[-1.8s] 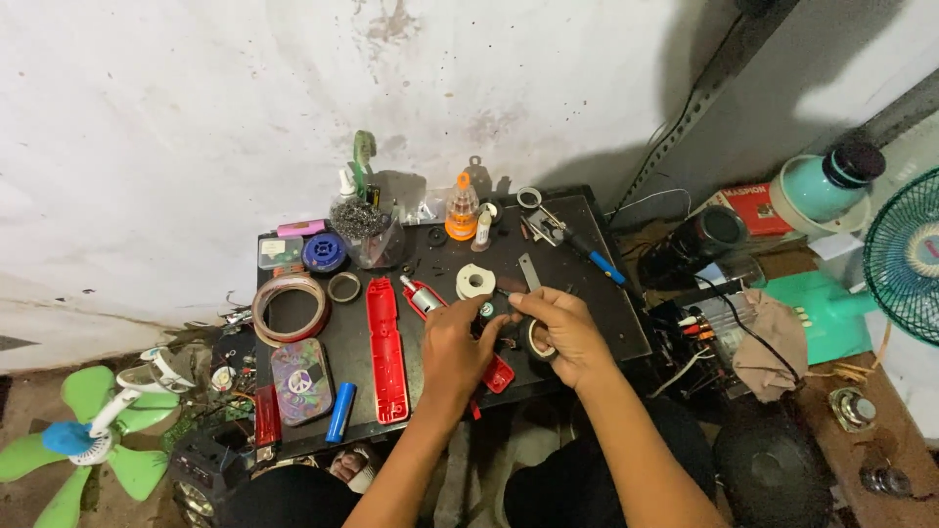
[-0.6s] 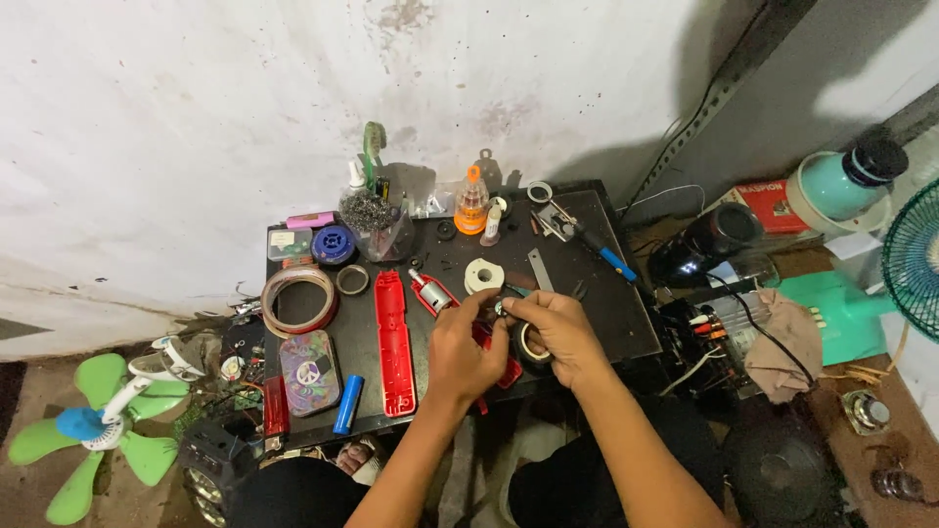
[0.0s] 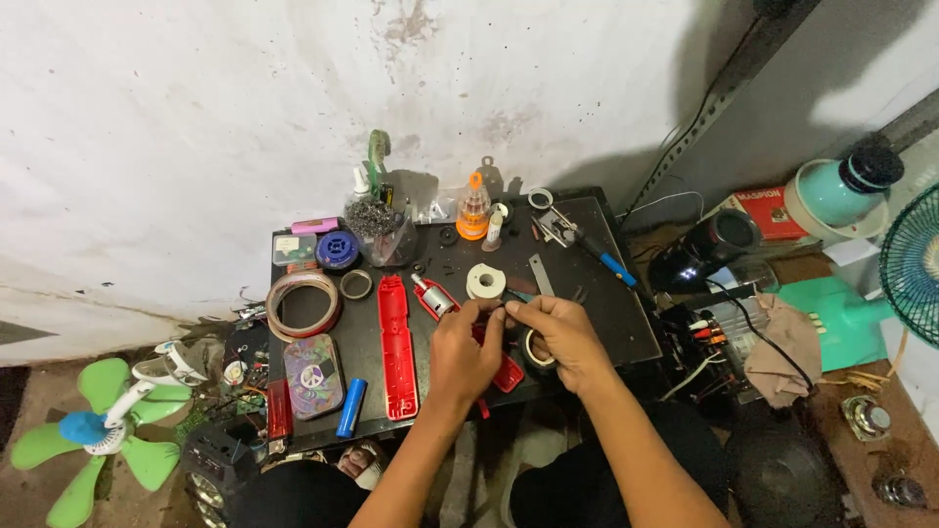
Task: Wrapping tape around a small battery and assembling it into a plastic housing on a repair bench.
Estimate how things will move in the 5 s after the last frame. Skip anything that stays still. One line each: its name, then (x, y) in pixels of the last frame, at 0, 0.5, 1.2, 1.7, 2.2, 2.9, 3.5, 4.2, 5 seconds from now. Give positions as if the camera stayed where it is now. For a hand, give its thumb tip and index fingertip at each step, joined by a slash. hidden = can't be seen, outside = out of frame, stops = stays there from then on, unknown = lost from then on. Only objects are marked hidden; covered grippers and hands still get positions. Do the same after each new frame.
black electrical tape roll: (538, 351) (540, 352) (537, 353) (539, 355) (539, 353) (538, 351) (539, 340) (541, 327) (540, 325)
right hand: (503, 304)/(517, 321) (512, 315)/(517, 324) (511, 317)/(511, 312) (509, 328)/(513, 321) (510, 333)/(516, 324) (508, 333)/(518, 325) (510, 333)/(520, 323) (512, 329)/(521, 322) (516, 326)/(519, 322)

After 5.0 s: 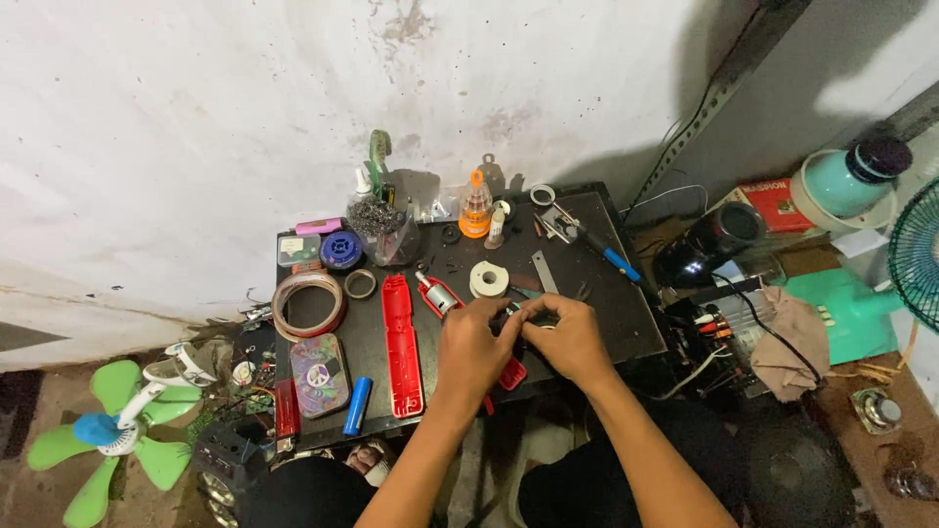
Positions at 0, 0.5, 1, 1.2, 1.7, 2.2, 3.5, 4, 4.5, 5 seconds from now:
teal cylindrical battery: (511, 308) (511, 308) (510, 308) (508, 306) (488, 299) (486, 299) (481, 299) (480, 298) (472, 295) (469, 294)
black electrical tape roll: (543, 321) (542, 320) (540, 319) (539, 319) (527, 317) (535, 314) (538, 310) (537, 305) stops
left hand: (519, 314)/(509, 304) (518, 315)/(509, 302) (520, 315)/(511, 304) (519, 312)/(508, 302) (490, 298)/(482, 292) (486, 297)/(478, 291) (467, 291)/(464, 285) (458, 288)/(456, 284) (441, 284)/(447, 281) (442, 285)/(446, 280)
right hand: (518, 322)/(521, 319) (521, 315)/(521, 305) (519, 312)/(517, 303) (517, 315)/(516, 300) (510, 314)/(512, 296) (513, 303)/(512, 295) (510, 302)/(508, 303) (516, 299)/(517, 301) (511, 299)/(511, 306) (517, 294)/(532, 307)

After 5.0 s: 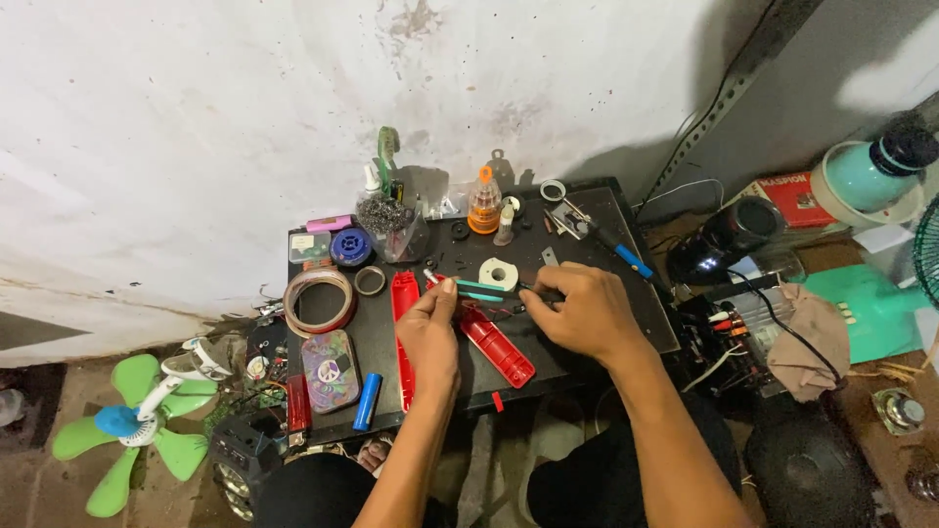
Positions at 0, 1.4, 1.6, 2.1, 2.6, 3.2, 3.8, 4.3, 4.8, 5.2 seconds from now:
black electrical tape roll: (549, 299) (545, 296) (544, 294) (542, 293) (541, 290) (531, 291) (509, 287) (509, 284) (514, 291) (517, 287)
left hand: (452, 281)/(456, 277) (445, 280)/(452, 267) (446, 280)/(457, 268) (454, 281)/(455, 272) (453, 282)/(455, 272) (455, 283)/(459, 272) (454, 276)/(462, 262) (490, 298)/(462, 269) (465, 284)/(463, 274) (461, 284)/(472, 275)
right hand: (527, 291)/(542, 304) (520, 291)/(530, 295) (518, 289)/(528, 293) (511, 287)/(523, 292) (510, 289)/(523, 292) (503, 290)/(515, 291) (489, 295)/(500, 292) (492, 293)/(505, 291) (487, 299)/(484, 283) (487, 290)/(485, 280)

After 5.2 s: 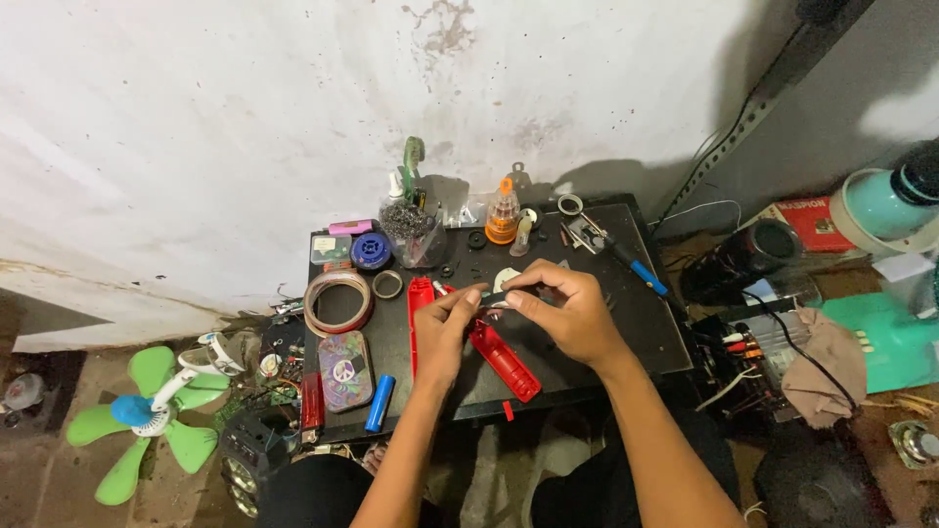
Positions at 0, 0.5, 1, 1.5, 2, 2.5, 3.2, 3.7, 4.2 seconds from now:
left hand: (478, 291)/(489, 283) (479, 294)/(490, 285) (467, 300)/(483, 289) (456, 291)/(488, 278) (464, 296)/(502, 280) (470, 294)/(512, 282) (459, 291)/(507, 282) (454, 291)/(504, 284) (462, 291)/(506, 283)
right hand: (505, 298)/(502, 289) (500, 303)/(500, 295) (506, 303)/(505, 292) (503, 292)/(510, 301) (507, 297)/(532, 305) (515, 293)/(546, 299) (516, 291)/(538, 296) (514, 281)/(535, 295) (522, 273)/(522, 281)

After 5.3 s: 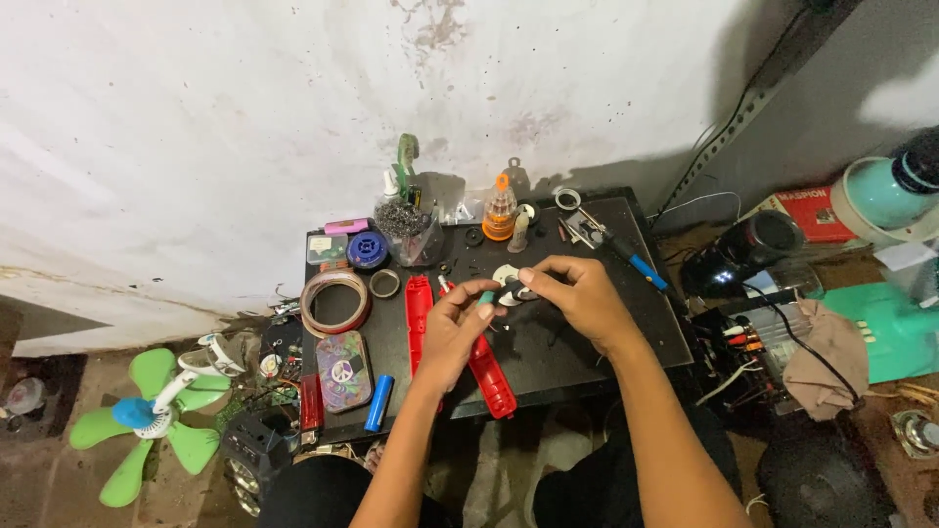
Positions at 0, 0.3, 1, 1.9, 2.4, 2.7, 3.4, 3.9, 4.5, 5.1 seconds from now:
teal cylindrical battery: (489, 298) (489, 296) (484, 294) (479, 306) (479, 307) (479, 307) (473, 310) (465, 306) (462, 303) (457, 299)
black electrical tape roll: (521, 292) (521, 293) (518, 291) (532, 288) (532, 289) (531, 289) (525, 299) (516, 301) (501, 293) (502, 289)
left hand: (491, 305)/(496, 283) (479, 292)/(498, 290) (462, 288)/(497, 271) (459, 302)/(499, 274) (459, 306)/(499, 273) (458, 307)/(499, 274) (450, 305)/(496, 267) (441, 300)/(483, 261) (450, 297)/(481, 259) (434, 293)/(469, 256)
right hand: (518, 274)/(520, 283) (519, 273)/(521, 284) (519, 272)/(522, 281) (505, 291)/(509, 285) (501, 295)/(508, 286) (499, 295)/(507, 287) (496, 303)/(498, 293) (486, 305)/(482, 281) (477, 341)/(467, 293) (464, 343)/(473, 292)

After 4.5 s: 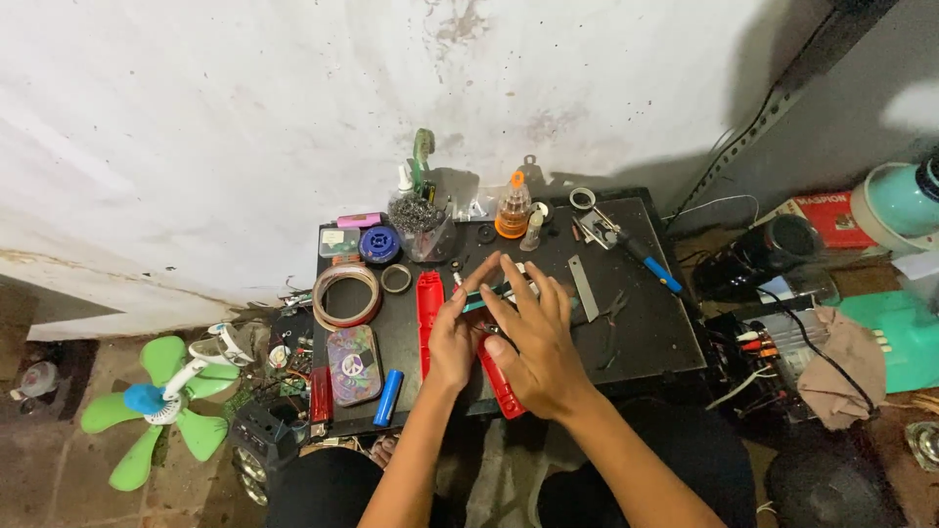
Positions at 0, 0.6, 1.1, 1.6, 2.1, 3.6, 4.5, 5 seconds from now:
teal cylindrical battery: (474, 301) (470, 296) (472, 302) (483, 304) (495, 309) stops
black electrical tape roll: (514, 292) (515, 288) (517, 289) (534, 293) (535, 310) (529, 315) (540, 297) (544, 294)
left hand: (463, 294)/(494, 256) (447, 289)/(482, 253) (454, 294)/(487, 256) (455, 303)/(496, 262) (472, 305)/(501, 255) (508, 312)/(501, 306) (514, 307)/(514, 298) (510, 301)/(512, 298)
right hand: (490, 339)/(480, 290) (476, 341)/(486, 290) (484, 333)/(476, 292) (524, 284)/(529, 259) (496, 315)/(492, 292) (506, 317)/(500, 301) (551, 294)/(532, 284) (531, 311)/(530, 291)

